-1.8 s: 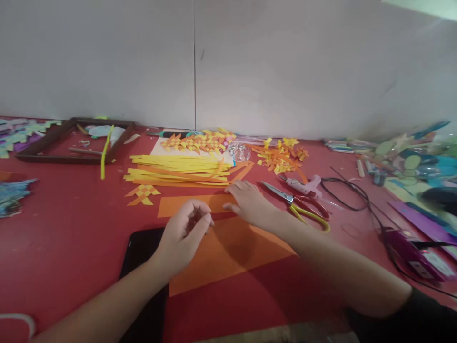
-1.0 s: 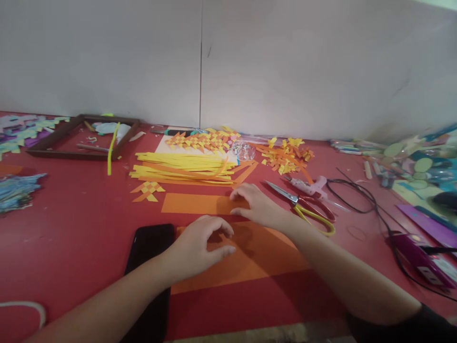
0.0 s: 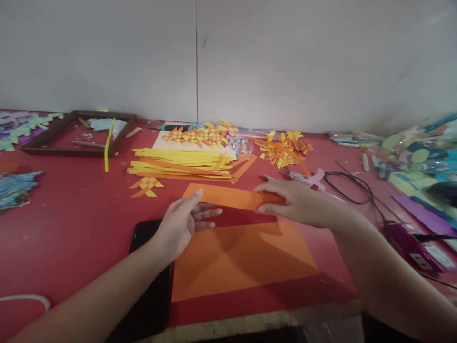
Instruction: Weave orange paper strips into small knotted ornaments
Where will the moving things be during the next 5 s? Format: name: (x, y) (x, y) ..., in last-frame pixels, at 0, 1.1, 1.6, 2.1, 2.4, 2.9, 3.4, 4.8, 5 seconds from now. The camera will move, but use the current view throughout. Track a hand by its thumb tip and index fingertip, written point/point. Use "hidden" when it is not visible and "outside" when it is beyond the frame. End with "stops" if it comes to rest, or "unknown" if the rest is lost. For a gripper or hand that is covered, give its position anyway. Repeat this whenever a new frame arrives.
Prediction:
long orange paper strip: (234, 198) (244, 204) (242, 205) (253, 220) (253, 217) (252, 208) (279, 217) (282, 203) (288, 207)
left hand: (206, 189)/(205, 201) (212, 204)/(215, 196) (212, 202)/(217, 197) (220, 212)/(227, 210) (223, 218)/(223, 200) (220, 214)/(215, 216) (228, 221)/(218, 218) (231, 222)/(219, 218) (232, 224)/(222, 219)
right hand: (259, 207)/(253, 195) (233, 245)/(232, 242) (253, 211)/(243, 201) (238, 233)/(238, 220) (241, 226)/(236, 223) (242, 229)/(240, 228) (233, 224)/(233, 221) (233, 219)/(235, 224) (233, 220)/(236, 227)

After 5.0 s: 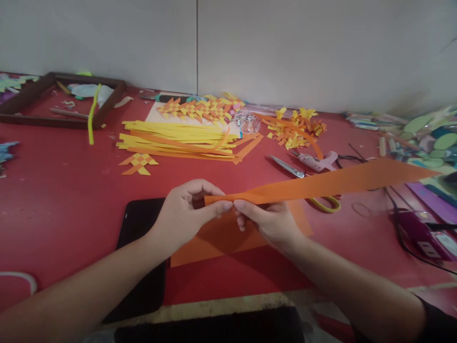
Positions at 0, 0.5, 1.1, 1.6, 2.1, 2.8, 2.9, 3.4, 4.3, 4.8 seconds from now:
long orange paper strip: (307, 188) (315, 188) (322, 182) (311, 180) (292, 174) (278, 173) (269, 179) (264, 186) (253, 198) (251, 196)
left hand: (234, 207)/(222, 201) (235, 209)/(227, 202) (216, 185)/(197, 180) (231, 203)/(227, 206) (232, 202)/(227, 207) (238, 225)/(227, 230) (238, 223)/(226, 232) (238, 225)/(228, 234) (238, 220)/(233, 233) (237, 221)/(230, 233)
right hand: (235, 201)/(238, 210) (234, 201)/(240, 216) (248, 186)/(251, 194) (236, 205)/(238, 212) (242, 198)/(245, 206) (234, 216)/(234, 217) (239, 210)/(237, 213) (242, 203)/(247, 212) (238, 213)/(237, 217) (241, 210)/(243, 214)

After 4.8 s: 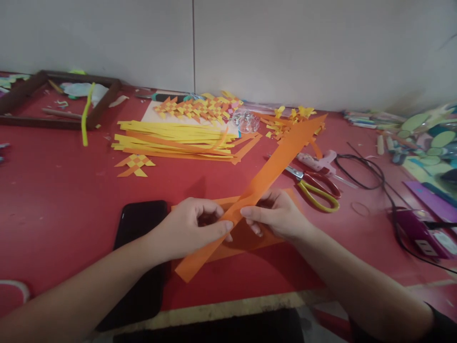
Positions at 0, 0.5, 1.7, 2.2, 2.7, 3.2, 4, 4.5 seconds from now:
long orange paper strip: (250, 197) (240, 211) (231, 218) (226, 224) (221, 233) (219, 250) stops
left hand: (236, 223)/(229, 236) (236, 226)/(231, 243) (238, 224)/(232, 239) (237, 222)/(229, 226) (237, 222)/(224, 211) (239, 229)/(246, 220) (232, 240)/(248, 209) (232, 240)/(246, 200)
right hand: (240, 212)/(242, 216) (239, 217)/(236, 217) (238, 206)/(238, 214) (236, 208)/(243, 215) (238, 200)/(241, 210) (245, 193)/(250, 202) (244, 193)/(250, 201) (246, 195)/(254, 198)

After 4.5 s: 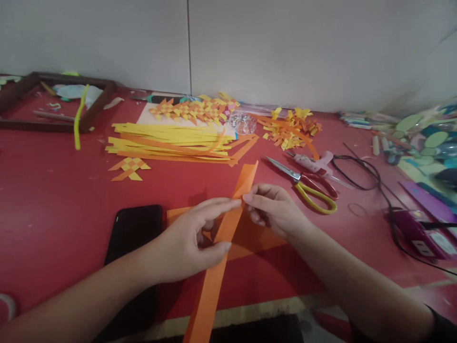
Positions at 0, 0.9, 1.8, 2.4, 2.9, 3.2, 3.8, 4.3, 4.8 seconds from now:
long orange paper strip: (218, 257) (218, 255) (223, 259) (242, 238) (264, 244) (261, 255) (267, 296) (264, 287) (249, 241)
left hand: (228, 244)/(243, 203) (229, 242)/(238, 198) (232, 253)/(243, 205) (240, 270)/(232, 189) (220, 196)/(210, 202) (219, 197)/(209, 202) (230, 228)/(226, 231) (228, 215)/(220, 221) (194, 178)/(189, 182)
right hand: (242, 197)/(251, 201) (269, 169)/(272, 180) (248, 186)/(256, 194) (238, 193)/(240, 195) (234, 220)/(241, 221) (233, 215)/(239, 217) (229, 221)/(234, 222) (230, 220)/(237, 221) (237, 220)/(240, 218)

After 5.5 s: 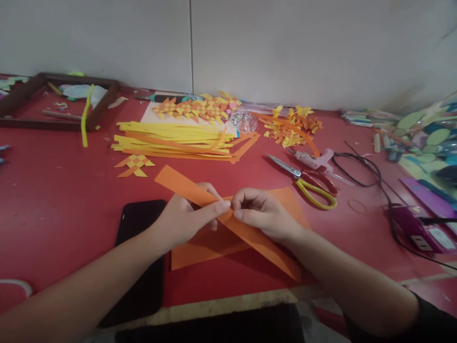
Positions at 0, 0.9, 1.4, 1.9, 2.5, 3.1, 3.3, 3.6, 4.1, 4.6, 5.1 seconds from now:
long orange paper strip: (228, 217) (217, 195) (204, 185) (204, 180) (190, 175) (231, 227) (235, 236) (260, 222) (261, 251) (254, 258) (271, 257)
left hand: (231, 202)/(219, 211) (227, 196)/(223, 201) (208, 177)/(204, 184) (231, 198)/(227, 202) (198, 174)/(198, 179) (236, 224)/(228, 230) (247, 257)/(233, 258) (222, 186)/(211, 189) (222, 194)/(216, 180) (226, 196)/(220, 198) (231, 203)/(218, 205)
right hand: (233, 213)/(239, 214) (235, 211)/(239, 210) (259, 194)/(256, 193) (236, 205)/(239, 209) (238, 213)/(241, 209) (256, 184)/(248, 198) (242, 198)/(245, 210) (249, 211)/(260, 215) (243, 211)/(230, 217) (236, 223)/(229, 216) (237, 211)/(241, 204)

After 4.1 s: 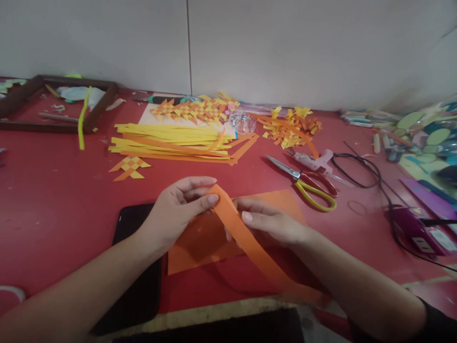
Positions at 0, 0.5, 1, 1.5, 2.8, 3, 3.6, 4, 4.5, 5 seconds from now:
long orange paper strip: (258, 255) (252, 263) (268, 262) (264, 271) (258, 274) (254, 262) (239, 226) (229, 225) (209, 198) (162, 170)
left hand: (219, 197)/(214, 183) (223, 199)/(217, 201) (228, 206)/(216, 208) (232, 214)/(222, 214) (225, 204)/(220, 211) (213, 192)/(211, 199) (219, 192)/(207, 186) (238, 224)/(232, 225) (220, 191)/(213, 203) (166, 157)/(157, 174)
right hand: (240, 215)/(228, 220) (233, 226)/(227, 219) (234, 214)/(238, 207) (233, 214)/(236, 212) (234, 218)/(240, 218) (235, 220)/(239, 219) (240, 216)/(243, 216) (230, 220)/(238, 218) (234, 217)/(238, 216) (241, 219)/(244, 220)

